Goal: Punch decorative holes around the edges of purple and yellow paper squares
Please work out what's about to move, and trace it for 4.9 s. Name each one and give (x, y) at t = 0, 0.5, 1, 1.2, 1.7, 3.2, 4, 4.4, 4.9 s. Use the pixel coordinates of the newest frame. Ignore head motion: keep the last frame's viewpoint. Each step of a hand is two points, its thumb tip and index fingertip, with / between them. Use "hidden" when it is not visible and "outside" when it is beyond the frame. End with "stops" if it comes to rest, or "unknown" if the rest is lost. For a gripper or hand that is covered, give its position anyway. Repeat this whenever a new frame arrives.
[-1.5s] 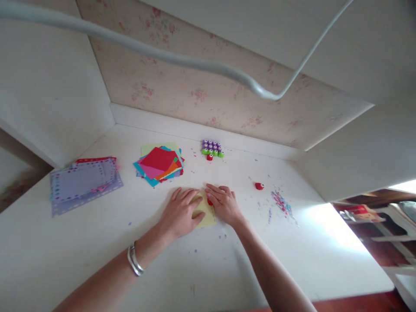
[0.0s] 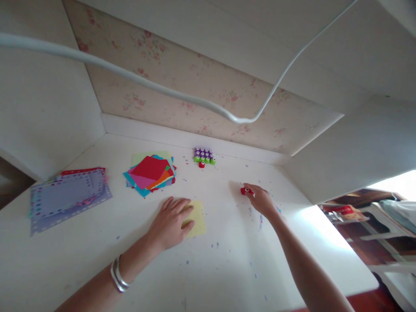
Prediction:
red craft punch: (202, 165) (202, 165) (202, 170) (204, 183) (208, 202) (207, 204) (202, 206) stops
left hand: (192, 221)/(195, 209) (191, 220)/(193, 206) (189, 219)/(191, 200) (187, 218)/(189, 205) (193, 215)/(195, 204) (194, 216)/(196, 205) (196, 225)/(198, 211) stops
right hand: (249, 192)/(242, 185) (227, 185)/(222, 182) (204, 170)/(199, 169) (208, 183)/(203, 182) (212, 204)/(211, 199) (210, 206)/(207, 203) (212, 211)/(202, 205) (214, 211)/(199, 209) (212, 211)/(201, 206)

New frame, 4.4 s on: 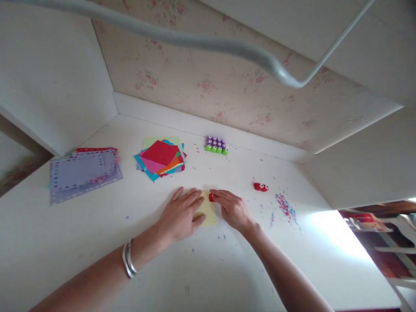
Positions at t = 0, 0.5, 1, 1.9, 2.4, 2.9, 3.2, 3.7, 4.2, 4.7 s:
yellow paper square: (206, 210) (204, 209) (203, 209) (195, 207) (195, 207) (195, 207) (199, 207) (199, 207) (197, 199) (200, 206)
red craft punch: (212, 198) (212, 198) (226, 198) (276, 191) (270, 190) stops
green craft punch: (225, 152) (225, 152) (225, 152) (225, 152) (225, 152) (225, 152) (223, 154) (222, 193) stops
right hand: (224, 204)/(207, 200) (221, 204)/(210, 197) (231, 199)/(227, 193) (280, 191)/(279, 187) (276, 187)/(275, 183) (232, 158)/(229, 152) (227, 156)/(223, 153) (225, 194)/(219, 188) (227, 197)/(224, 191) (227, 198)/(225, 192)

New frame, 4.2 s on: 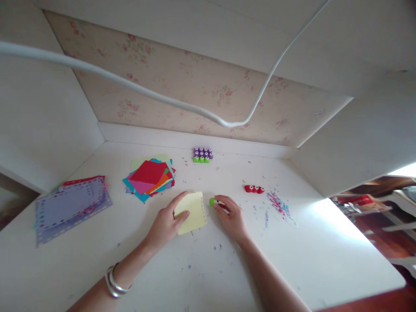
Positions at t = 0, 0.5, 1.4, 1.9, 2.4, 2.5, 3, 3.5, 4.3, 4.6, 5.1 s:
yellow paper square: (192, 212) (195, 219) (194, 219) (195, 221) (199, 225) stops
green craft punch: (213, 202) (213, 201) (213, 201) (211, 202) (207, 208) (207, 207) (204, 209) (202, 209) (205, 209) (205, 211) (216, 210)
left hand: (188, 211)/(187, 196) (192, 217)/(196, 213) (191, 217)/(195, 214) (192, 218)/(196, 215) (195, 223)/(199, 215) (195, 224)/(197, 213) (197, 234)/(200, 219) (197, 235)/(199, 221) (198, 232)/(200, 220) stops
right hand: (216, 205)/(213, 200) (216, 206)/(214, 200) (217, 205)/(214, 200) (215, 207)/(212, 202) (211, 211)/(207, 205) (212, 210)/(206, 206) (214, 211)/(207, 207) (212, 214)/(203, 210) (214, 213)/(201, 214) (214, 213)/(202, 213) (223, 210)/(217, 207)

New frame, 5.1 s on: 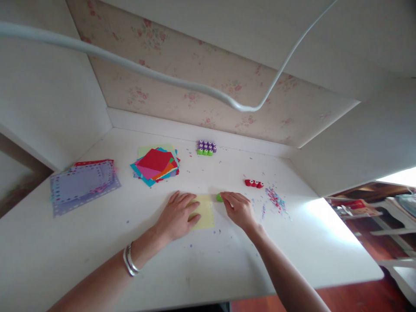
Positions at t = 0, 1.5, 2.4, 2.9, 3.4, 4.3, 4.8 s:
yellow paper square: (203, 212) (202, 207) (199, 207) (191, 202) (190, 198) stops
green craft punch: (219, 198) (265, 176) (261, 179) stops
green craft punch: (211, 153) (211, 153) (211, 153) (210, 169) (212, 187) (208, 192) (208, 192)
left hand: (199, 215)/(201, 206) (196, 210)/(200, 204) (194, 207)/(195, 200) (183, 204)/(187, 188) (187, 191)/(187, 190) stops
right hand: (225, 198)/(219, 196) (267, 176)/(266, 174) (216, 157)/(212, 150) (213, 171)/(211, 167) (214, 191)/(216, 187) (210, 195)/(212, 191) (210, 195)/(210, 191)

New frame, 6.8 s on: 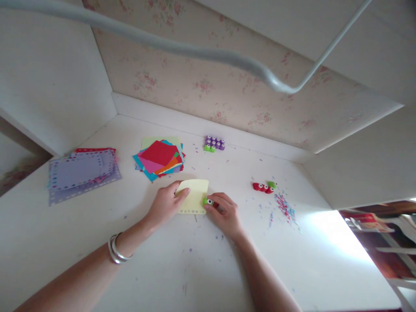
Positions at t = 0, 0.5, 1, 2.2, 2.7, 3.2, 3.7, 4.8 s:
green craft punch: (207, 202) (203, 207) (202, 206) (201, 207) stops
left hand: (189, 189)/(189, 186) (188, 191)/(186, 175) (195, 212)/(199, 201) (197, 213)/(200, 203) (196, 213)/(200, 203) (197, 213)/(201, 204) stops

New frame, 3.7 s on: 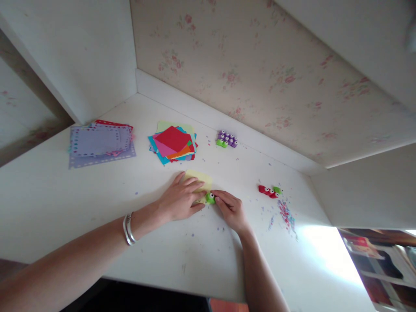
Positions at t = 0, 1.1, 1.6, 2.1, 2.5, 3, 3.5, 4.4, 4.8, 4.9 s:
green craft punch: (210, 198) (209, 199) (208, 199) (208, 199) (208, 199) (206, 199) (209, 199) (230, 206) (283, 183) (282, 183)
left hand: (205, 204)/(209, 195) (205, 205)/(208, 195) (205, 206)/(207, 195) (205, 206)/(207, 195) (203, 203)/(207, 195) (203, 203)/(208, 196) (206, 211)/(211, 195) (199, 194)/(205, 191) (199, 191)/(201, 184) (199, 191)/(201, 184)
right hand: (217, 199)/(211, 193) (214, 204)/(210, 197) (213, 204)/(210, 198) (213, 204)/(210, 198) (213, 205)/(209, 200) (212, 206)/(205, 203) (213, 206)/(207, 205) (230, 208)/(226, 202) (283, 184)/(284, 179) (284, 184)/(284, 179)

